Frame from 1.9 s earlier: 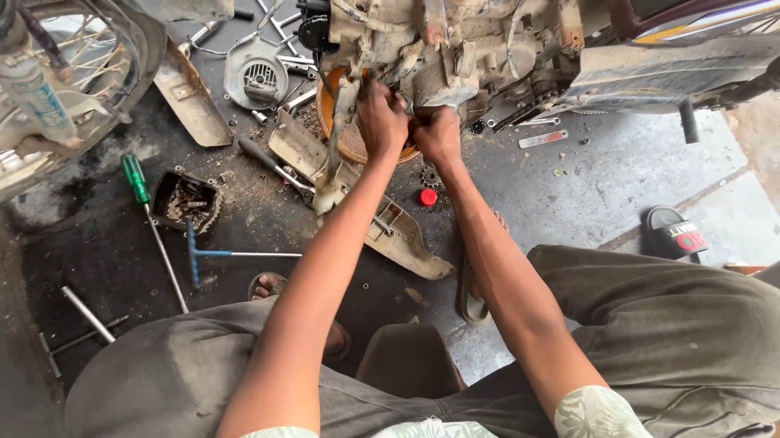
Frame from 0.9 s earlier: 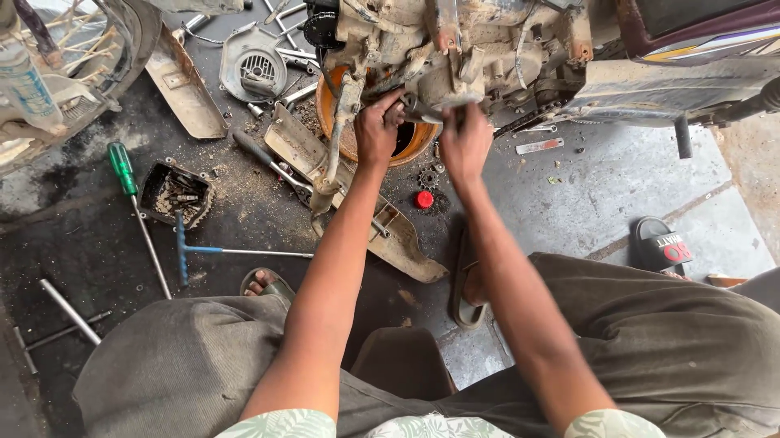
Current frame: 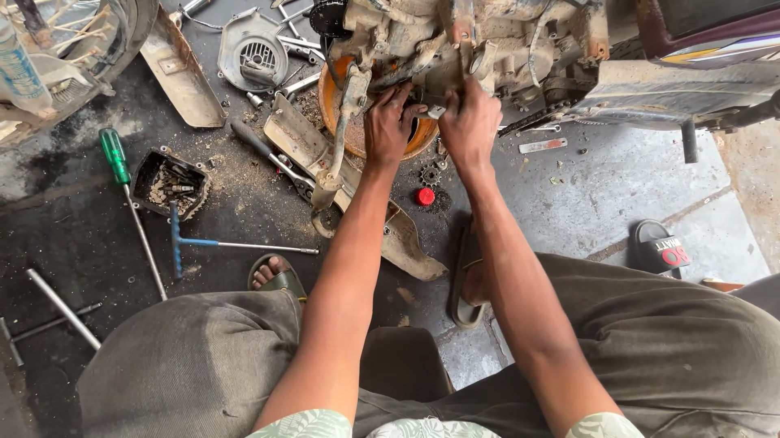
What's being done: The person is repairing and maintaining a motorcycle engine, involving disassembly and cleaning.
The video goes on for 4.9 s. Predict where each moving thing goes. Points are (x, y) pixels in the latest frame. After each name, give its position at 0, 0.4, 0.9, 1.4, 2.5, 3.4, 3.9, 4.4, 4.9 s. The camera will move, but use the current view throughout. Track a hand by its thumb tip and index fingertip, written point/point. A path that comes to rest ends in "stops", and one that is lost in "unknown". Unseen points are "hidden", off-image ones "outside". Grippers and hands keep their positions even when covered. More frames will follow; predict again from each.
left hand: (410, 106)/(406, 83) (411, 99)/(412, 85) (403, 104)/(423, 88) (410, 98)/(404, 91) (409, 108)/(414, 85) (394, 104)/(412, 86) (394, 109)/(403, 91) (410, 110)/(401, 89) (397, 110)/(406, 98)
right hand: (455, 91)/(459, 96) (448, 63)/(456, 64) (476, 87)/(484, 85) (477, 77)/(485, 79) (489, 87)/(487, 86) (478, 93)/(487, 91) (472, 95)/(485, 90) stops

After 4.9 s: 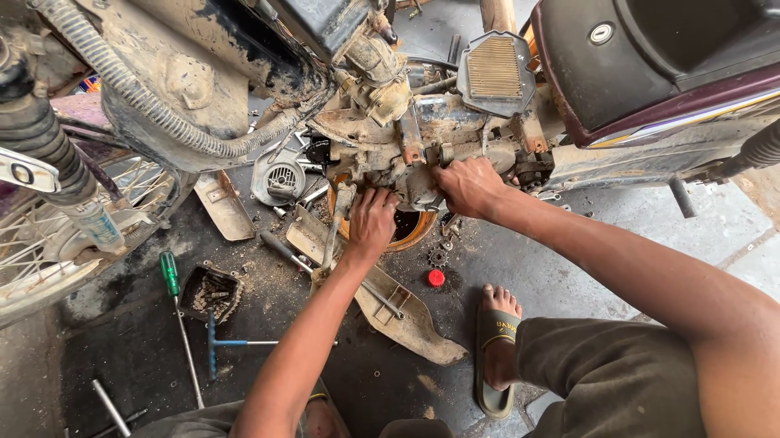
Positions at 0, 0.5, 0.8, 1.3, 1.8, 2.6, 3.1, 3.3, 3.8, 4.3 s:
left hand: (386, 205)/(392, 195) (397, 204)/(392, 188) (401, 205)/(392, 191) (393, 207)/(398, 188) (393, 205)/(393, 192) (397, 201)/(389, 199) (399, 197)/(395, 208) (391, 196)/(391, 214) (397, 201)/(384, 198) (387, 203)/(388, 190)
right hand: (444, 191)/(452, 182) (449, 192)/(454, 186) (453, 192)/(455, 187) (452, 194)/(454, 185) (453, 193)/(456, 187) (452, 195)/(452, 187) (455, 220)/(455, 223) (457, 261)/(457, 257) (488, 281)/(484, 281) (489, 289)/(483, 288)

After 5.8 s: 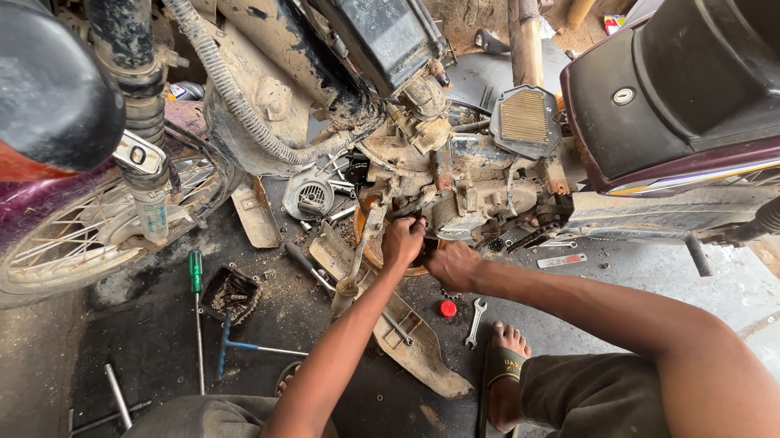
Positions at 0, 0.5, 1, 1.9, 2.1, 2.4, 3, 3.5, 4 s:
left hand: (420, 221)/(412, 218) (421, 243)/(413, 244) (394, 252)/(398, 249) (385, 240)/(386, 237) (387, 242)/(386, 238) (381, 240)/(385, 239) (385, 237)/(386, 240) (376, 231)/(388, 232) (380, 234)/(383, 235)
right hand: (448, 271)/(450, 276) (431, 224)/(420, 218) (445, 233)/(433, 222) (432, 232)/(411, 216) (432, 234)/(411, 217) (428, 229)/(416, 216) (421, 227)/(412, 215) (436, 223)/(433, 225) (419, 231)/(439, 225)

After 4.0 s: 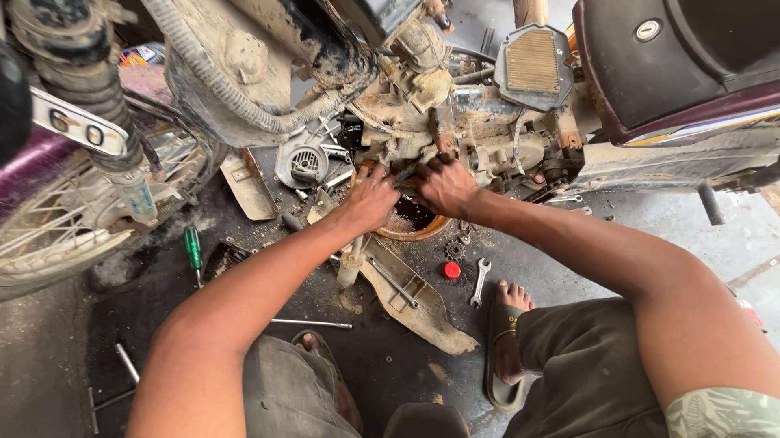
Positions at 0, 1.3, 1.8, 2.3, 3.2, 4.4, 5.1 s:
left hand: (375, 203)/(378, 204) (370, 200)/(374, 203) (367, 197)/(373, 201) (368, 196)/(373, 201) (374, 200)/(378, 196) (397, 176)/(396, 173) (396, 182)/(406, 169)
right hand: (416, 198)/(437, 190) (414, 180)/(415, 177) (416, 179)/(417, 176) (413, 192)/(429, 196) (426, 188)/(427, 186) (536, 296)/(533, 280) (518, 218)/(516, 205)

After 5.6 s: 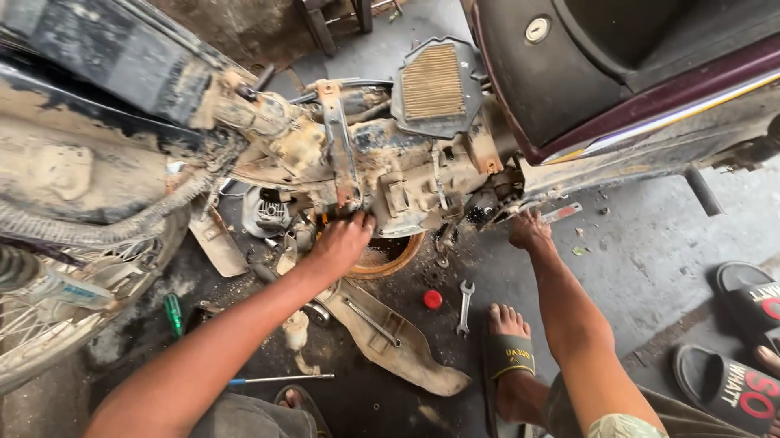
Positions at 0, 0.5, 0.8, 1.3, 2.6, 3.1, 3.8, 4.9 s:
combination spanner with ring end: (536, 209) (549, 223) (517, 256) (498, 257) hidden hidden hidden hidden
left hand: (351, 223)/(368, 211) (358, 223)/(374, 210) (363, 216)/(375, 207) (324, 245)/(368, 211) (330, 256)/(357, 216) (375, 252)/(359, 233) (349, 219)/(350, 230) (332, 218)/(333, 227)
right hand: (517, 234)/(514, 218) (515, 239)/(529, 238) (513, 262)/(525, 261) (491, 255)/(506, 251) (366, 183)/(378, 173) (385, 210)/(372, 193) (380, 214)/(371, 202) (377, 210)/(382, 206)

